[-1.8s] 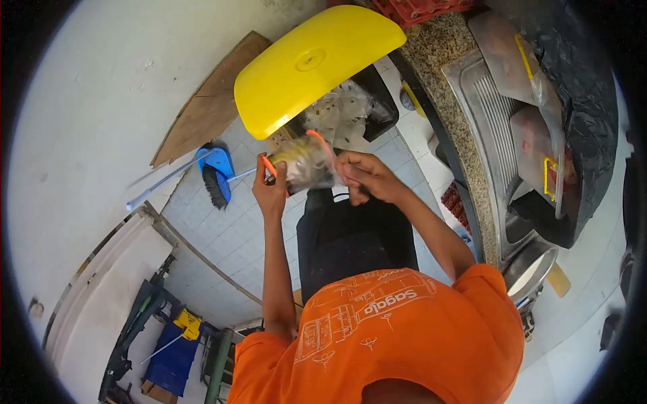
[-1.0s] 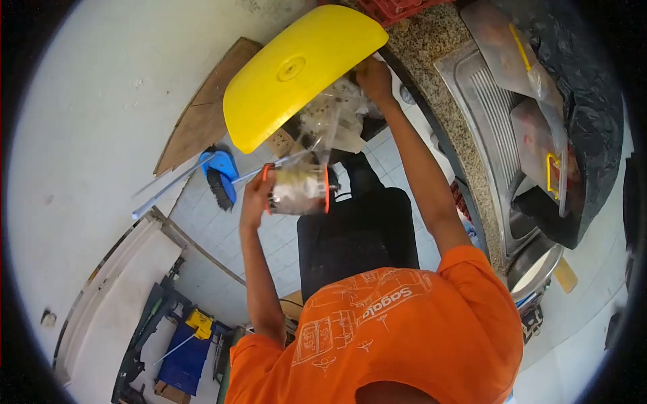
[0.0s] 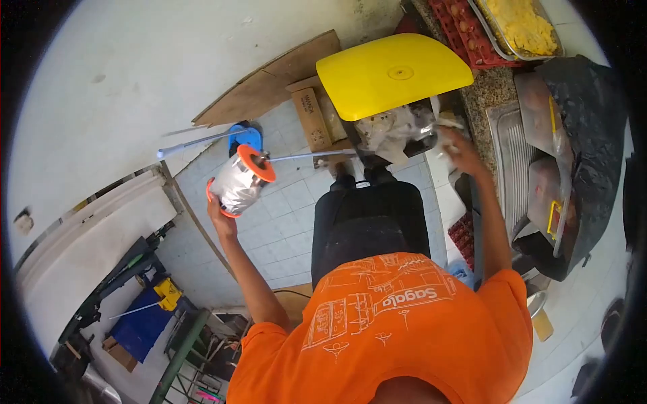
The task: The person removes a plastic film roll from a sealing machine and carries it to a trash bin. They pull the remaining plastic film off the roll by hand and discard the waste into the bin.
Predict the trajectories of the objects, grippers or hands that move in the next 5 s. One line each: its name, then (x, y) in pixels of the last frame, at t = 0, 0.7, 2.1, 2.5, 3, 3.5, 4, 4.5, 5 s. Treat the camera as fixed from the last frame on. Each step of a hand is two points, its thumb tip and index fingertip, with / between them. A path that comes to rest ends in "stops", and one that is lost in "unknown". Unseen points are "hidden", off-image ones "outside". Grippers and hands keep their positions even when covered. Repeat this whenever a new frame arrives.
film spool with orange ends: (241, 182) (345, 153) (353, 142) (314, 170) (264, 263) (271, 253) (289, 223) (294, 260) (365, 280)
clear plastic film strip: (420, 129) (360, 188) (410, 146) (359, 171) (335, 177) (349, 203) (376, 259) (407, 164) (406, 227)
left hand: (210, 190)/(216, 174) (319, 146)/(312, 134) (320, 135)/(343, 130) (296, 173)/(293, 168) (243, 254)/(230, 240) (225, 275)/(226, 237) (263, 233)/(250, 208) (267, 260)/(262, 229) (346, 263)/(360, 233)
right hand: (446, 143)/(441, 124) (375, 207)/(367, 196) (443, 151)/(437, 145) (455, 102)/(454, 101) (434, 86)/(431, 75) (329, 223)/(310, 170) (435, 226)/(430, 231) (518, 128)/(510, 112) (443, 229)/(419, 217)

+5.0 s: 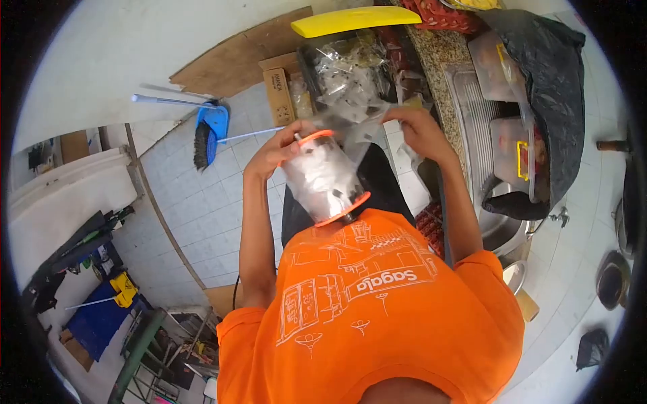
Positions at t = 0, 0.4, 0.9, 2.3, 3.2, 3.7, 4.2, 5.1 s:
film spool with orange ends: (323, 179) (336, 190) (332, 185) (373, 148) (308, 140) (326, 123) (309, 107) (253, 102)
clear plastic film strip: (366, 126) (382, 182) (408, 177) (538, 270) (362, 88) (370, 102) (365, 59) (422, 69)
left hand: (302, 141)/(318, 128) (319, 139)/(328, 141) (311, 145)/(318, 147) (371, 126)/(371, 126) (267, 128)/(291, 109) (280, 110)/(318, 95) (257, 109)/(298, 80) (219, 103)/(248, 82)
right hand: (405, 127)/(379, 114) (376, 151)/(354, 136) (428, 147)/(399, 129) unknown

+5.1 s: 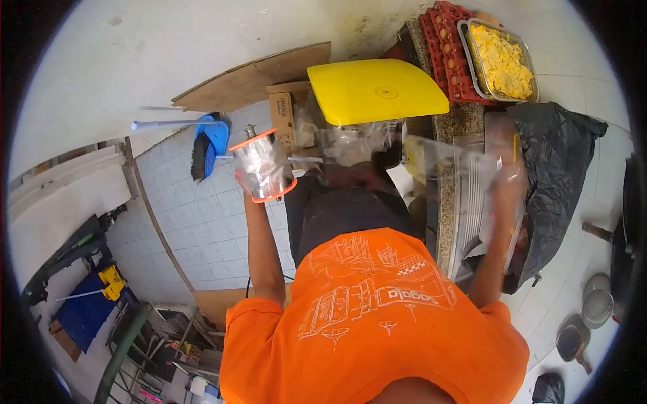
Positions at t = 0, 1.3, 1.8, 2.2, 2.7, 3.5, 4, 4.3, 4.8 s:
film spool with orange ends: (263, 167) (320, 169) (326, 171) (356, 182) (373, 190) (302, 185) (290, 199) (314, 192) (309, 209)
clear plastic film strip: (435, 162) (355, 169) (373, 164) (391, 160) (420, 181) (465, 219) (382, 169) (370, 166) (368, 198)
left hand: (228, 165)/(258, 141) (298, 162)/(308, 160) (288, 165)/(315, 150) (327, 184)/(346, 165) (352, 168)/(360, 161) (264, 183)/(310, 150) (258, 190)/(285, 166) (269, 182)/(287, 160) (257, 201)/(304, 163)
right hand: (493, 162)/(496, 153) (342, 169)/(347, 165) (346, 180)/(358, 147) (370, 202)/(381, 156) (380, 212)/(389, 170) (557, 231)/(568, 195) (408, 157)/(398, 141) (328, 194)/(322, 158) (373, 192)/(386, 188)

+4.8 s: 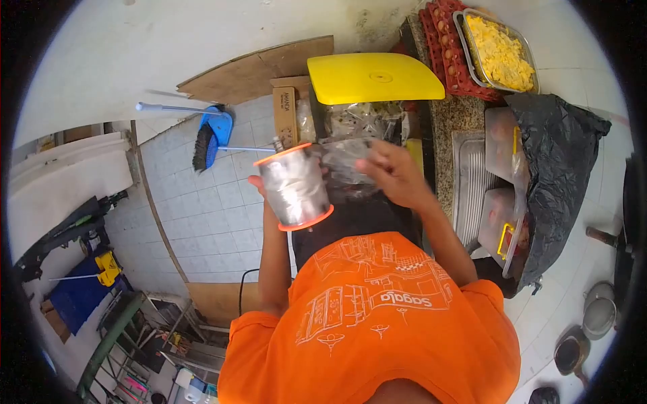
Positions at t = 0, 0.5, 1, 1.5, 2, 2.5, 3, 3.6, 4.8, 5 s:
film spool with orange ends: (295, 188) (286, 196) (278, 176) (301, 176) (293, 186) (263, 179) (276, 173) (289, 172) (269, 166) (271, 169)
clear plastic film strip: (349, 165) (449, 201) (368, 143) (354, 133) (347, 175) (443, 154) (356, 136) (326, 153) (359, 143) (330, 139)
left hand: (245, 176)/(293, 141) (251, 181)/(302, 165) (237, 181)/(268, 162) (273, 165)/(282, 156) (244, 177)/(285, 148) (221, 177)/(269, 144) (233, 173)/(266, 148) (244, 165)/(274, 147) (236, 169)/(265, 144) (237, 167)/(268, 144)

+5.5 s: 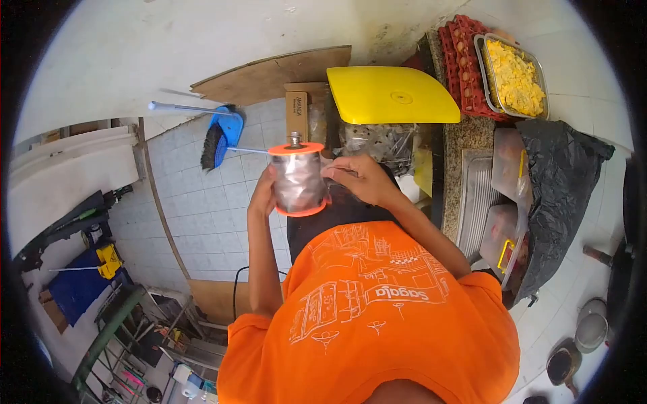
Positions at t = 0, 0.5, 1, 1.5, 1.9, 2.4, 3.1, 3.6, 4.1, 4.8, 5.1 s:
film spool with orange ends: (298, 180) (284, 185) (286, 176) (307, 182) (307, 177) (290, 184) (285, 174) (302, 153) (282, 161) (262, 163) (280, 172)
clear plastic film strip: (334, 167) (452, 188) (385, 156) (365, 141) (343, 169) (462, 172) (382, 173) (362, 145) (371, 155) (392, 188) (369, 175)
left hand: (273, 163)/(287, 156) (248, 160)/(299, 149) (252, 163)/(282, 149) (274, 155)/(299, 150) (282, 161)/(300, 147) (255, 159)/(290, 145) (250, 161)/(273, 148) (267, 136)/(294, 135) (240, 159)/(292, 136) (236, 163)/(257, 143) (257, 167)/(275, 154)

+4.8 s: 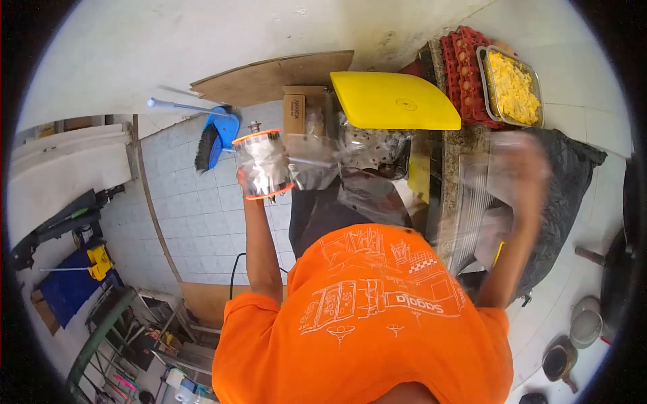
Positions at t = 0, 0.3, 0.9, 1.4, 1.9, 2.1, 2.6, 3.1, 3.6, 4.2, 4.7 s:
film spool with orange ends: (264, 165) (282, 174) (309, 166) (317, 185) (283, 177) (282, 176) (329, 179) (297, 171) (277, 152) (297, 167) (281, 162)
clear plastic film strip: (394, 192) (374, 179) (349, 180) (436, 207) (477, 202) (452, 188) (389, 147) (465, 182) (440, 192) (337, 174) (460, 161)
left hand: (238, 164)/(259, 145) (260, 168)/(277, 155) (289, 162)/(297, 147) (266, 169)/(308, 157) (244, 165)/(294, 145) (252, 166)/(284, 146) (306, 168)/(306, 152) (255, 167)/(306, 144) (256, 150)/(276, 139) (284, 164)/(287, 151) (241, 154)/(293, 133)
right hand: (514, 159)/(513, 148) (356, 165)/(355, 136) (338, 177)/(343, 167) (537, 215)/(521, 194) unknown

